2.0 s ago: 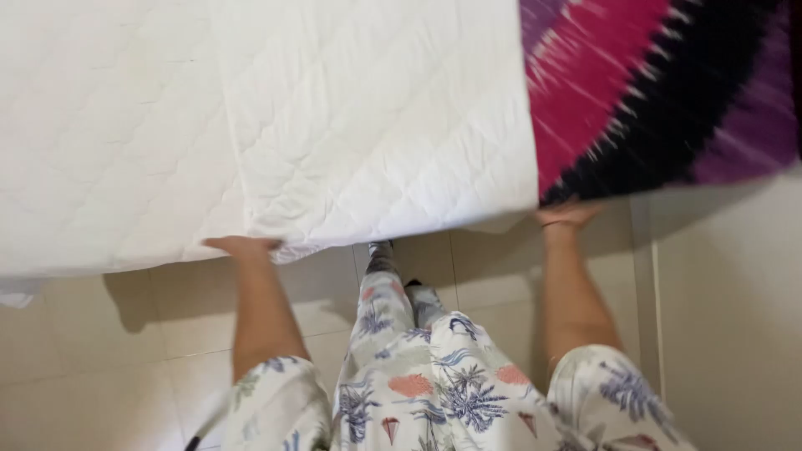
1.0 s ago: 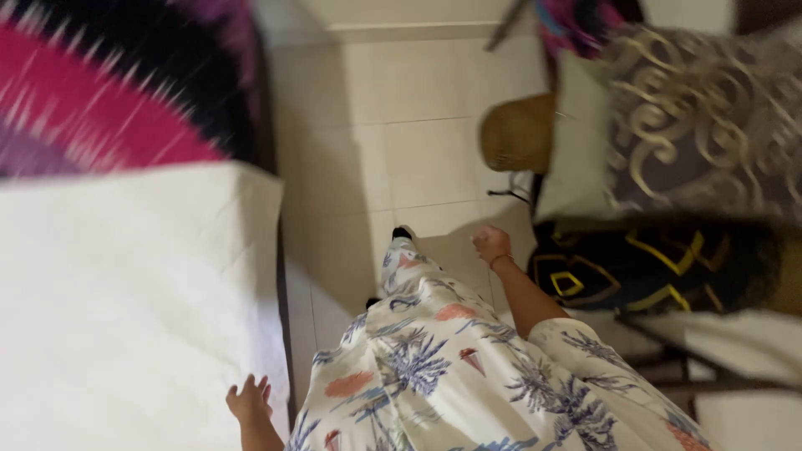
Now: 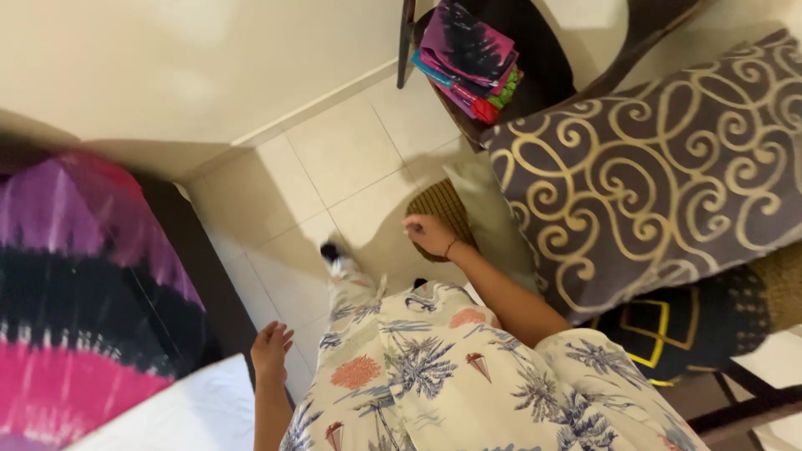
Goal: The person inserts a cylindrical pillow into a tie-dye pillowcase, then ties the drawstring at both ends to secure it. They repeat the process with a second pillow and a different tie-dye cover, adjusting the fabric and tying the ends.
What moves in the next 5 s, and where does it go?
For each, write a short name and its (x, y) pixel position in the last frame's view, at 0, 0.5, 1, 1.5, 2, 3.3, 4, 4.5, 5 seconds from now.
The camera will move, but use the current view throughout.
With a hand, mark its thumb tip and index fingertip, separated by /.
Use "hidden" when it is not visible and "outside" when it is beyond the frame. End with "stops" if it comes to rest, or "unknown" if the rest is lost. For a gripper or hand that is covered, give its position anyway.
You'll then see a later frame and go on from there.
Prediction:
pink, purple and black tie-dye pillowcase: (467, 48) (467, 48) (467, 48) (459, 36) outside (119, 306) (8, 428) outside outside
left hand: (281, 325)/(279, 321) (204, 218)/(208, 221) (237, 129)/(237, 129) (277, 76)/(274, 75) (306, 6)/outside (41, 347)/(91, 317) outside outside outside
right hand: (406, 233)/(404, 225) (397, 152)/(397, 147) (475, 99)/(485, 97) (457, 15)/(460, 22) outside (83, 306)/(71, 293) outside outside (69, 447)/(83, 435)

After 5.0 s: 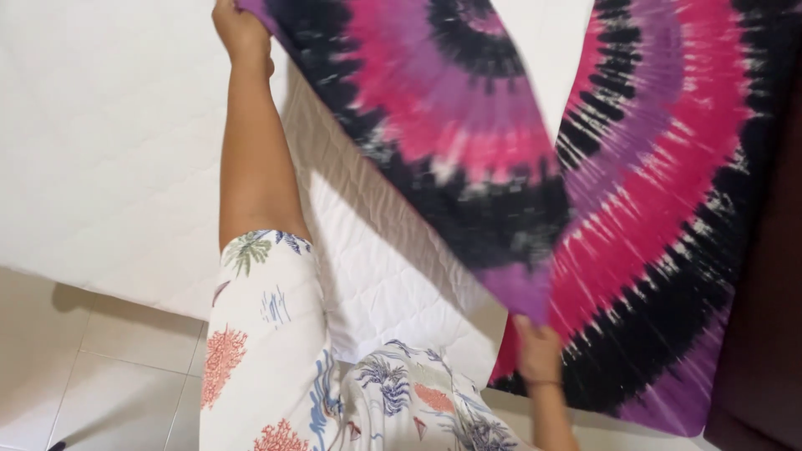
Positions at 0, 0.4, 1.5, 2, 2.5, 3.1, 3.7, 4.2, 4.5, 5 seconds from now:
pink, purple and black tie-dye pillowcase: (445, 106) (383, 178) stops
left hand: (246, 2)/outside (348, 212)/(330, 226) (421, 325)/(402, 300) (509, 435)/(512, 411) outside outside outside outside outside outside
right hand: (522, 317)/(519, 324) (439, 288)/(438, 291) (549, 392)/(548, 388) outside outside outside outside outside outside outside

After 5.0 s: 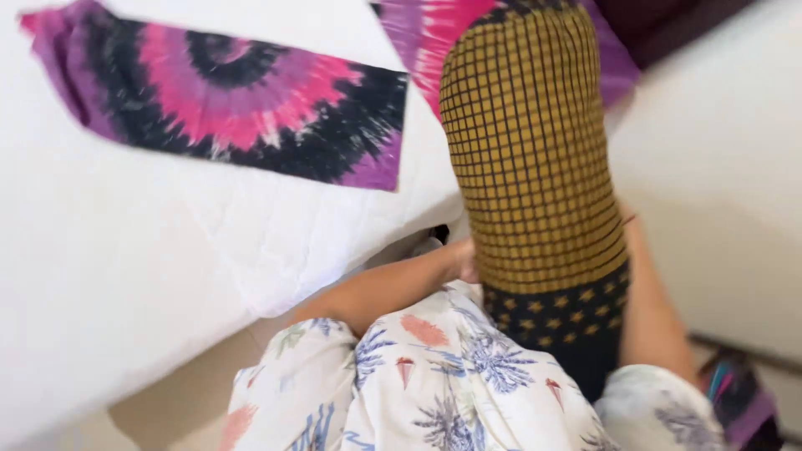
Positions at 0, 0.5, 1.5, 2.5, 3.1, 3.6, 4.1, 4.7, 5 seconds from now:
pink, purple and black tie-dye pillowcase: (226, 98) (226, 98) (272, 85) (253, 102) (234, 71) (237, 65) (208, 75) (234, 60) (238, 70)
black and gold patterned bolster pillow: (545, 257) (547, 160) (513, 137) (498, 143) (497, 137) (534, 125) (541, 104) (515, 126) (504, 128)
left hand: (509, 222)/(528, 245) (408, 156)/(380, 142) (363, 134)/(356, 122) (356, 164)/(335, 165) (335, 101)/(324, 92) (405, 68)/(396, 68) (381, 72)/(378, 69) (380, 57)/(373, 38) (362, 91)/(358, 91)
right hand: (603, 144)/(622, 117) (546, 83)/(533, 84) (455, 88)/(446, 94) (449, 95)/(437, 98) (437, 82)/(420, 74) (436, 82)/(423, 72) (423, 82)/(408, 82) (425, 64)/(412, 59) (426, 68)/(415, 65)

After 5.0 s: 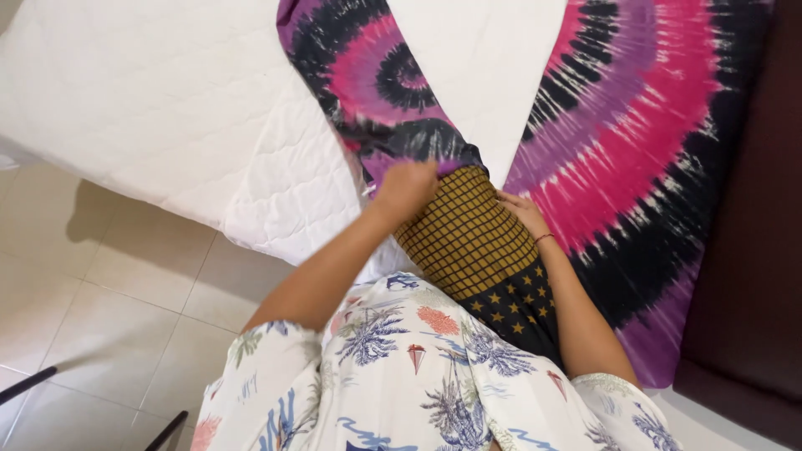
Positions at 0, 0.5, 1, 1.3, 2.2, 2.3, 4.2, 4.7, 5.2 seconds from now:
pink, purple and black tie-dye pillowcase: (376, 81) (358, 88) (366, 83) (359, 96) (388, 85) (387, 86) (382, 111) (376, 104) (367, 97)
black and gold patterned bolster pillow: (508, 294) (514, 291) (505, 291) (520, 289) (493, 286) (491, 286) (481, 271) (461, 263) (453, 260)
left hand: (429, 176)/(427, 173) (388, 204)/(384, 190) (394, 208)/(394, 203) (435, 251)/(438, 243) (440, 182)/(434, 151) (449, 164)/(441, 136) (431, 266)/(437, 257) (434, 201)/(430, 173) (378, 225)/(363, 199)
right hand: (499, 202)/(497, 191) (510, 196)/(500, 190) (514, 175)/(500, 175) (527, 180)/(510, 183) (480, 204)/(491, 177) (473, 204)/(487, 175) (502, 168)/(501, 161) (482, 152)/(498, 142) (457, 240)/(464, 220)

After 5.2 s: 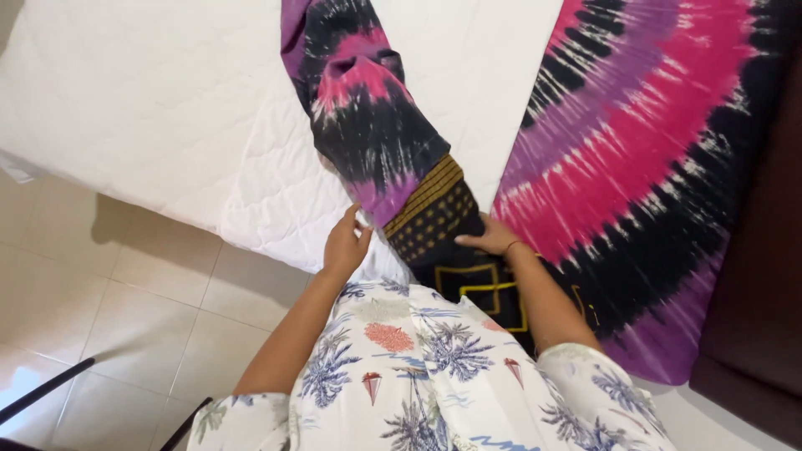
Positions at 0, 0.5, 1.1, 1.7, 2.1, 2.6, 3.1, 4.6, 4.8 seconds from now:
pink, purple and black tie-dye pillowcase: (357, 94) (355, 98) (352, 80) (340, 107) (345, 112) (380, 89) (388, 84) (385, 91) (381, 85)
black and gold patterned bolster pillow: (457, 257) (460, 266) (515, 274) (515, 292) (515, 286) (519, 262) (542, 236) (493, 263) (492, 266)
left hand: (375, 226)/(360, 199) (408, 182)/(396, 159) (414, 162)/(414, 146) (444, 177)/(442, 176) (469, 198)/(465, 185) (465, 188)/(469, 181) (441, 191)/(427, 186) (468, 164)/(468, 155) (475, 162)/(474, 153)
right hand: (459, 237)/(468, 214) (462, 282)/(475, 240) (486, 286)/(481, 253) (469, 317)/(445, 285) (486, 297)/(488, 263) (543, 247)/(550, 229) (601, 220)/(603, 202) (521, 236)/(522, 216) (513, 248)/(513, 226)

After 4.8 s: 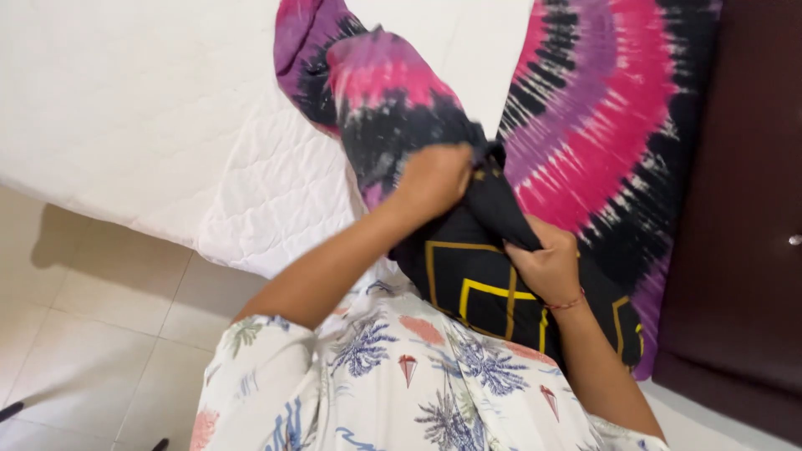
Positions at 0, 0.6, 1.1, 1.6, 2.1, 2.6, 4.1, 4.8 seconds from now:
pink, purple and black tie-dye pillowcase: (376, 94) (369, 96) (373, 99) (375, 82) (375, 82) (397, 55) (356, 102) (370, 101)
black and gold patterned bolster pillow: (489, 257) (510, 270) (490, 252) (462, 216) (470, 208) (492, 194) (472, 266) (492, 269)
left hand: (469, 163)/(467, 155) (472, 192)/(468, 186) (515, 183)/(529, 155) (359, 219)/(340, 183) (402, 220)/(386, 193) (415, 196)/(414, 197) (445, 186)/(446, 184) (497, 186)/(487, 189)
right hand: (507, 239)/(506, 219) (463, 259)/(464, 237) (464, 223)/(471, 204) (423, 229)/(472, 191) (483, 195)/(485, 169) (526, 167)/(526, 141) (439, 248)/(438, 222) (434, 250)/(425, 222)

